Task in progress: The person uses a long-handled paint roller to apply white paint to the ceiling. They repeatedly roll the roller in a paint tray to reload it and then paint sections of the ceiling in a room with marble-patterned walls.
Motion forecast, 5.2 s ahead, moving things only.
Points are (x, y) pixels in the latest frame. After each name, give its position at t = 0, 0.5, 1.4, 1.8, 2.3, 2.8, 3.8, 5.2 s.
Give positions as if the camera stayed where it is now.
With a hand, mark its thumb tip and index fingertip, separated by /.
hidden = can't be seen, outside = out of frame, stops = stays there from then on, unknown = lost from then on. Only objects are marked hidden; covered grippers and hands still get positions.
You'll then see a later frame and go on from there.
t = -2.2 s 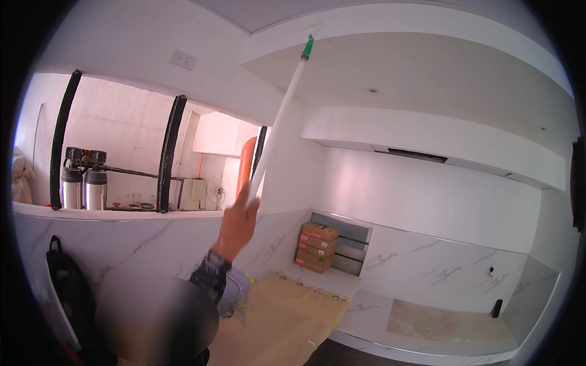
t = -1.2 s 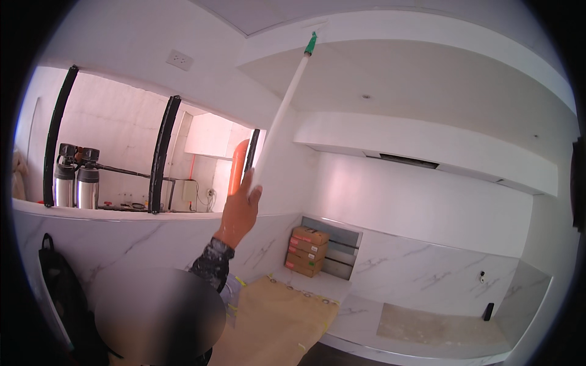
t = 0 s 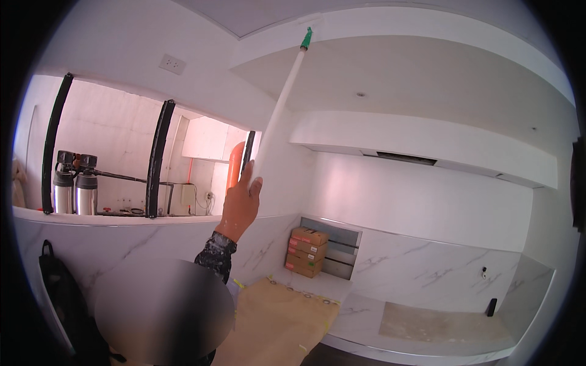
long-handled paint roller with white pole and green grip: (277, 110) (280, 144) (310, 127) (302, 188) (301, 229) (254, 187) (197, 127) (192, 148)
left hand: (259, 180)/(249, 164) (261, 235)/(249, 214) (290, 223)/(276, 199) (276, 333)/(267, 319) outside/(274, 358) (159, 344)/(150, 336) (155, 348)/(147, 340) (152, 346)/(145, 338)
right hand: outside outside outside outside (270, 350)/(272, 343) (244, 309)/(243, 310) (196, 144)/(192, 150) (186, 179)/(183, 187)

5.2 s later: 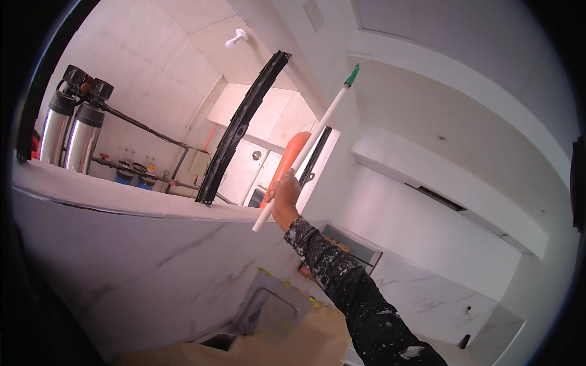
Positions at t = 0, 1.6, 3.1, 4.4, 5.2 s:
long-handled paint roller with white pole and green grip: (316, 133) (328, 154) (352, 149) (353, 156) (377, 122)
right hand: (290, 169)/(281, 178) (302, 201)/(293, 209) (328, 198)/(316, 206) (326, 209)/(315, 216) (363, 149)/(352, 156)

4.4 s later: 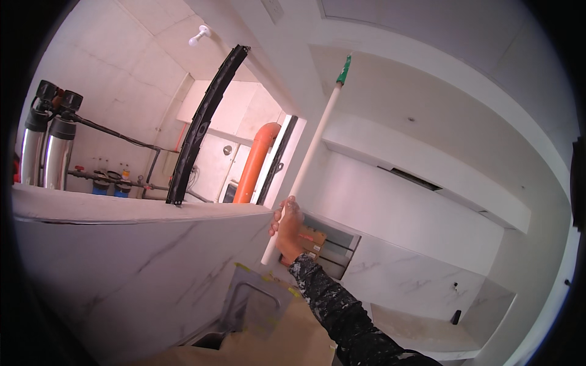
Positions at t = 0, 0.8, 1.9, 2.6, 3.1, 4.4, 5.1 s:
long-handled paint roller with white pole and green grip: (314, 144) (337, 107) (354, 129) (362, 160) (373, 146) (389, 167) (394, 134)
right hand: (291, 198)/(282, 206) (325, 136)/(314, 144) (343, 160)/(332, 168) (339, 221)/(328, 229) (360, 187)/(349, 196) (369, 228)/(357, 236) (383, 169)/(371, 179)

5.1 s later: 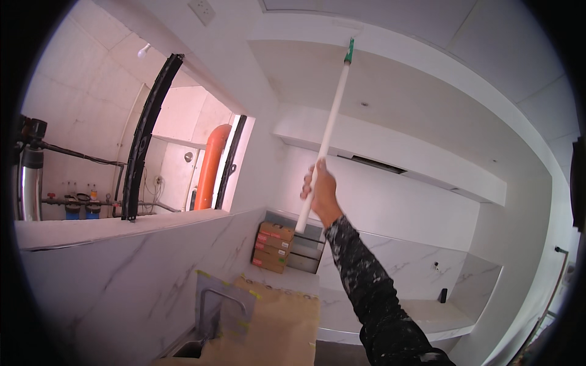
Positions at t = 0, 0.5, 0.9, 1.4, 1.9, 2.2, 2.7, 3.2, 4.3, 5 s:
long-handled paint roller with white pole and green grip: (331, 121) (341, 159) (357, 156) (358, 131) (365, 174) (379, 168) (379, 141) (390, 188) (415, 142) (415, 178)
right hand: (323, 160)/(311, 171) (323, 235)/(312, 245) (342, 218)/(330, 228) (348, 170)/(336, 182) (347, 250)/(335, 259) (363, 231)/(352, 241) (368, 183)/(355, 195) (376, 262)/(362, 272) (411, 168)/(395, 176) (413, 218)/(399, 209)

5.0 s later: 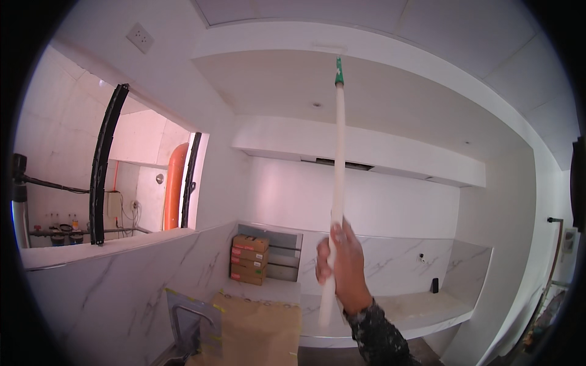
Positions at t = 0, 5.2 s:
long-handled paint roller with white pole and green grip: (340, 174) (424, 146)
right hand: (338, 220)/(329, 210) (433, 175)/(424, 180)

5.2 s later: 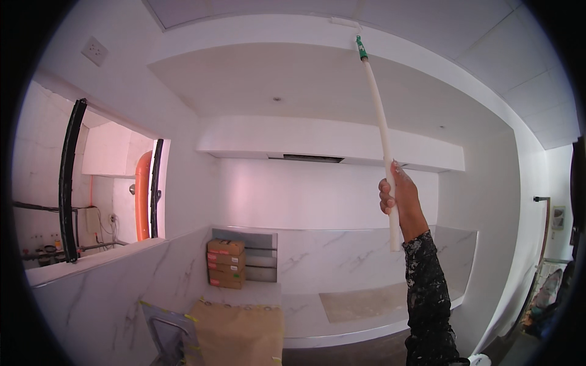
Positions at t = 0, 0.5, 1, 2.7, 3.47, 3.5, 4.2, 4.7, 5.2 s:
long-handled paint roller with white pole and green grip: (384, 130) (380, 204) (331, 253) (217, 142) (321, 163) (329, 165) (436, 180) (426, 211) (391, 206)
right hand: (397, 162)/(387, 169) (377, 298)/(371, 290) (359, 354)/(356, 355) (258, 205)/(259, 207) (370, 243)/(359, 235) (378, 246)/(367, 238) (461, 263)/(454, 257) (435, 326)/(429, 319) (432, 296)/(420, 283)

